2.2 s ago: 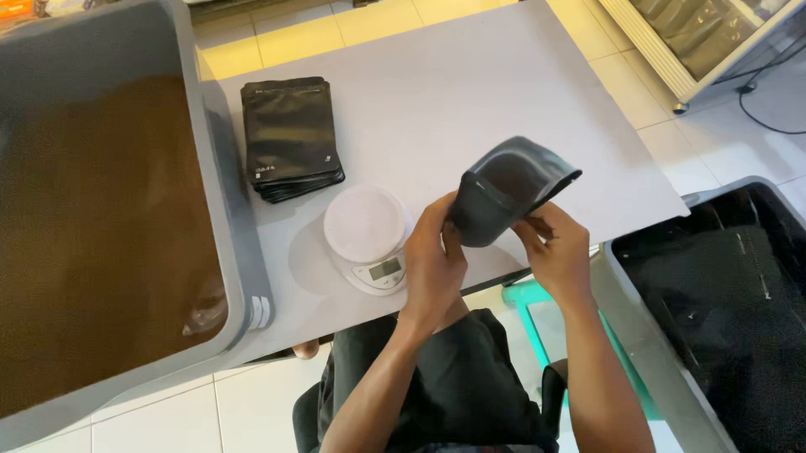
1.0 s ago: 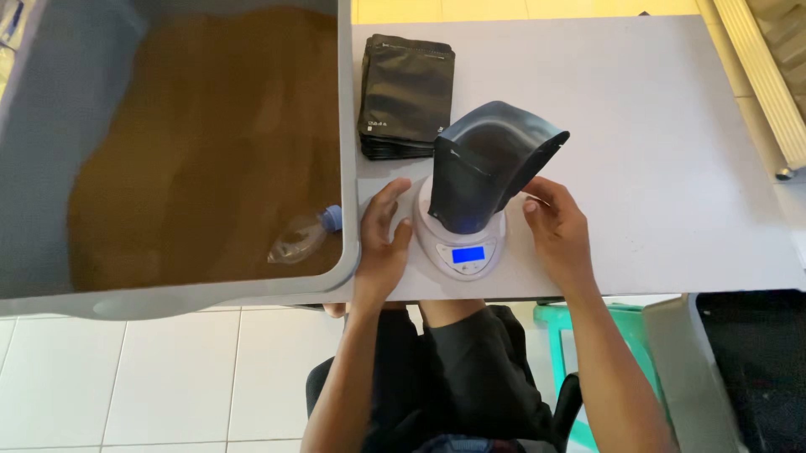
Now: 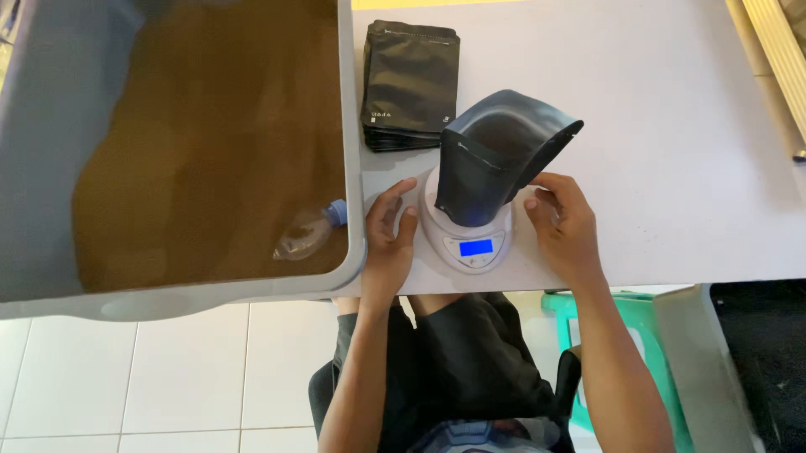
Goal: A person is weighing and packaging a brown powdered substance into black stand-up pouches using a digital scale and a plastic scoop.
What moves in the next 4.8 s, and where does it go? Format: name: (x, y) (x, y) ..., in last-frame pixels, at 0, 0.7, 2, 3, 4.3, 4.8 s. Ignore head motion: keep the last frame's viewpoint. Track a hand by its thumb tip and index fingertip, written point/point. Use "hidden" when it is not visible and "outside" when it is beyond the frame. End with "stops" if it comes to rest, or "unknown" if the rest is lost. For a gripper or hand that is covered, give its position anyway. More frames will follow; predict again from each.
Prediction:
filled black stand-up pouch: (495, 157) (501, 158) (420, 149) (419, 156) (495, 153) (494, 155)
left hand: (412, 210)/(411, 179) (461, 182)/(453, 158) (396, 192)/(393, 154) (403, 190)/(399, 160) (431, 185)/(427, 135) (384, 189)/(391, 165)
right hand: (533, 193)/(532, 181) (514, 194)/(515, 189) (478, 194)/(517, 70) (475, 191)/(504, 74) (503, 210)/(522, 159) (547, 184)/(539, 156)

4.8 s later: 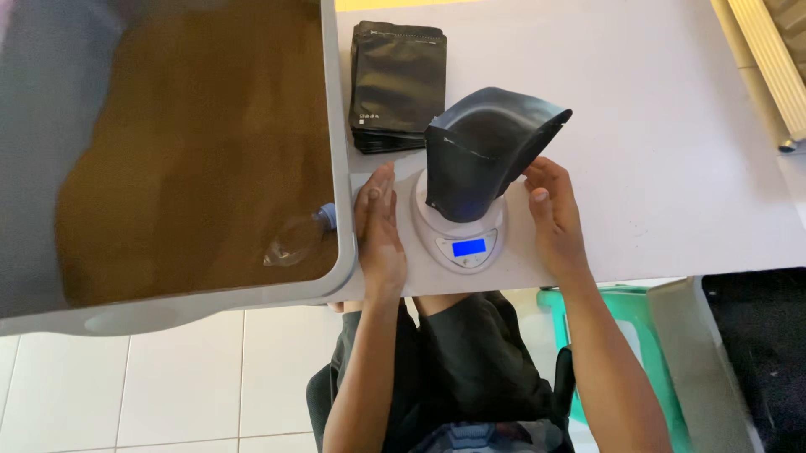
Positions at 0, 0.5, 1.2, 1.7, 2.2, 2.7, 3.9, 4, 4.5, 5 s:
filled black stand-up pouch: (485, 155) (485, 155) (489, 150) (430, 142) (401, 141) (395, 139) (468, 147) (476, 150) (499, 158) (499, 158)
left hand: (374, 192)/(381, 168) (380, 190)/(383, 169) (446, 176)/(439, 163) (408, 193)/(405, 184) (394, 192)/(363, 148) (395, 192)/(366, 148) (414, 186)/(420, 156) (420, 186)/(429, 156) (414, 199)/(414, 160) (394, 206)/(396, 178)
right hand: (538, 183)/(528, 155) (525, 186)/(525, 168) (509, 189)/(507, 186) (477, 223)/(555, 139) (475, 180)/(512, 67) (471, 173)/(501, 51) (473, 224)/(500, 165) (473, 225)/(499, 169) (514, 207)/(522, 172) (522, 208)/(527, 180)

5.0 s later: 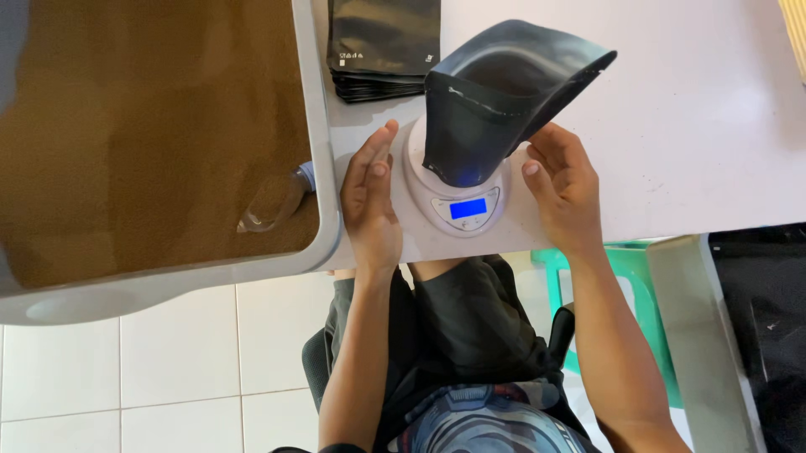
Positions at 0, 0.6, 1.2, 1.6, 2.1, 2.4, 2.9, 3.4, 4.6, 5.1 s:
filled black stand-up pouch: (500, 102) (500, 102) (507, 102) (402, 85) (390, 82) (385, 82) (376, 81) (374, 84) (484, 104) (476, 104)
left hand: (381, 160)/(383, 128) (416, 162)/(396, 125) (446, 148)/(438, 129) (385, 148)/(385, 154) (394, 143)/(346, 98) (388, 137)/(345, 87) (382, 136)/(347, 85) (387, 135)/(353, 89) (422, 145)/(404, 92) (359, 158)/(352, 125)
right hand: (526, 159)/(531, 127) (523, 161)/(524, 140) (522, 153)/(526, 151) (473, 189)/(538, 92) (478, 144)/outside (477, 124)/outside (475, 120)/outside (474, 113)/outside (470, 172)/(509, 99) (517, 144)/(527, 104)

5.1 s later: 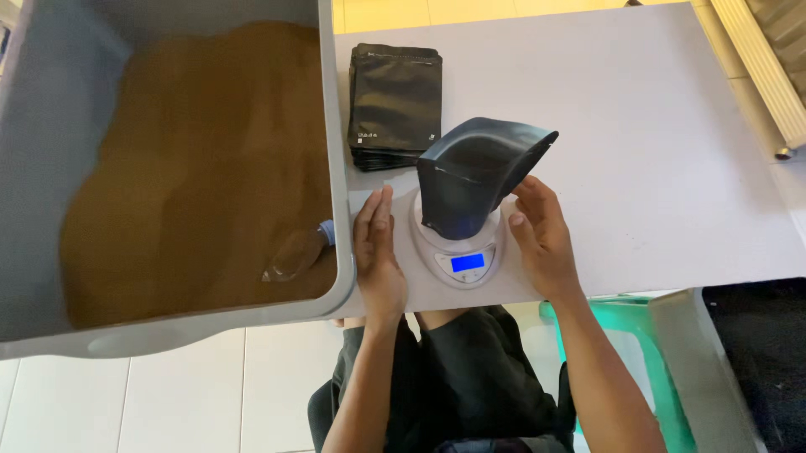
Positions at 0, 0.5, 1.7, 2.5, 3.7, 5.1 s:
filled black stand-up pouch: (475, 176) (475, 176) (590, 197) (611, 239) (623, 244) (628, 243)
left hand: (375, 219)/(369, 192) (384, 224)/(376, 194) (538, 203)/(547, 191) (589, 231)/(598, 188) (652, 232)/(650, 218) (647, 229)/(648, 214)
right hand: (511, 209)/(519, 175) (507, 208)/(517, 175) (609, 217)/(611, 208) (626, 238)/(654, 208) (638, 229)/(652, 227) (635, 220)/(649, 222)

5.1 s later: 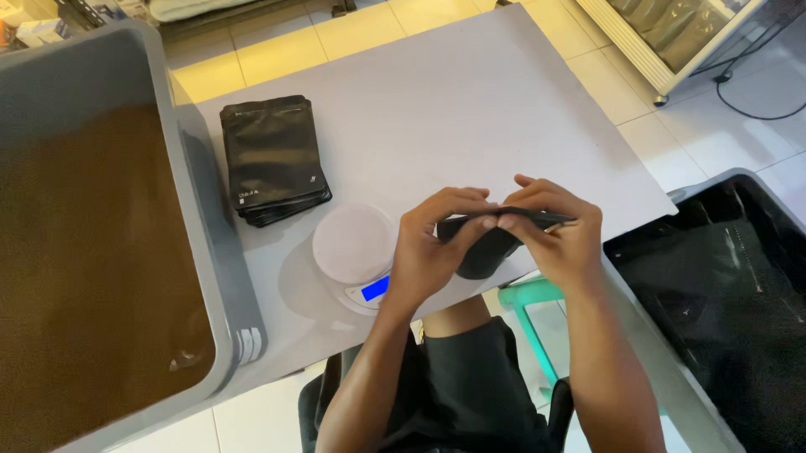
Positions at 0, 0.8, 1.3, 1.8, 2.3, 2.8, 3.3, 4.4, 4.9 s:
filled black stand-up pouch: (496, 237) (501, 243) (500, 240) (499, 241) (500, 241) (583, 237) (797, 301) outside outside
left hand: (498, 223)/(494, 211) (485, 225)/(488, 212) (479, 227)/(473, 212) (479, 226)/(468, 220) (483, 220)/(477, 209) (558, 210)/(552, 188) (729, 289)/(778, 228) (738, 364)/(771, 318) (726, 361)/(758, 344)
right hand: (492, 216)/(506, 214) (521, 219)/(534, 217) (527, 219)/(531, 219) (522, 229)/(525, 209) (487, 260)/(489, 233) (549, 256)/(554, 223) (701, 309)/(739, 283) outside (725, 377)/(743, 358)

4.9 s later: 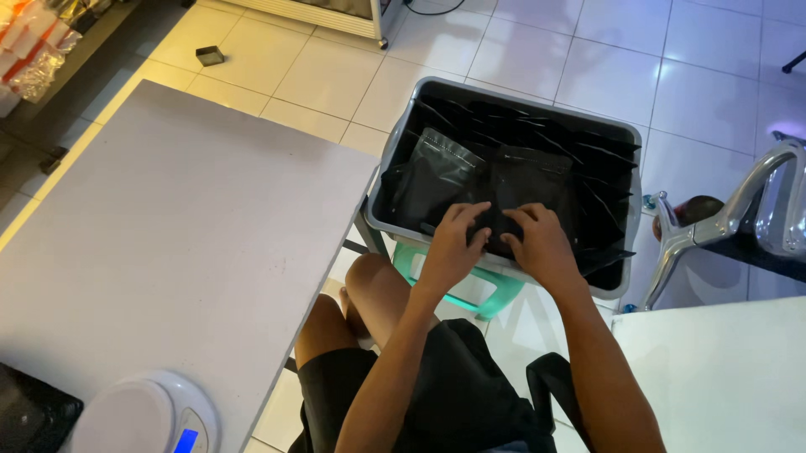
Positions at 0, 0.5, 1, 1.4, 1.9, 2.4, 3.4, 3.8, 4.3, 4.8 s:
filled black stand-up pouch: (531, 195) (509, 211) hidden hidden hidden hidden hidden hidden hidden hidden
empty black stand-up pouch: (25, 409) (25, 409) (25, 409) (25, 409) outside outside (17, 346) (30, 382) (63, 342) (26, 347)
left hand: (488, 232)/(492, 206) (364, 223)/(344, 192) (54, 433)/(21, 422) outside outside outside outside outside (75, 408)/(30, 391) (87, 385)/(21, 387)
right hand: (507, 236)/(505, 214) (373, 222)/(368, 177) (98, 384)/(54, 347) (13, 442)/outside (34, 436)/outside (9, 423)/outside outside outside (94, 435)/(51, 383) (93, 372)/(66, 377)

